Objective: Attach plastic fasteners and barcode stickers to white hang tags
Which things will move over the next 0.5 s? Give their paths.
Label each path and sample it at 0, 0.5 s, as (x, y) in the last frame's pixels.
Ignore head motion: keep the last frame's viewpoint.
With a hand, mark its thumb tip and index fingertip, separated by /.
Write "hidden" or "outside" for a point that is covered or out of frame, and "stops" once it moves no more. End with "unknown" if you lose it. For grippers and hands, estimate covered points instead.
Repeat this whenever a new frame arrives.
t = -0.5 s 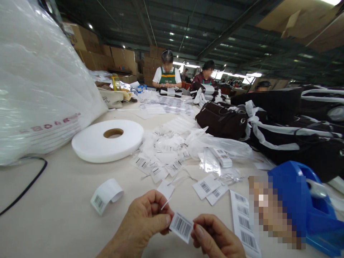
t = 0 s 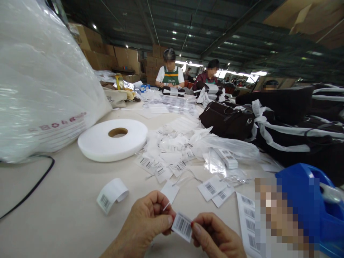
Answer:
small barcode sticker: (183, 226) (183, 206)
left hand: (177, 217)/(170, 210) (154, 205)/(154, 202)

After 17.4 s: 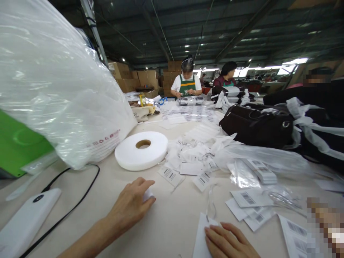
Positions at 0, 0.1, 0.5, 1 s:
white hang tag with string: hidden (204, 238) (211, 251) hidden
curled strip of barcode stickers: (147, 194) (150, 192) (202, 224) (217, 241)
left hand: (149, 195)/(155, 184) (155, 194)/(158, 185) (211, 229)/(206, 207) (198, 207)/(205, 201)

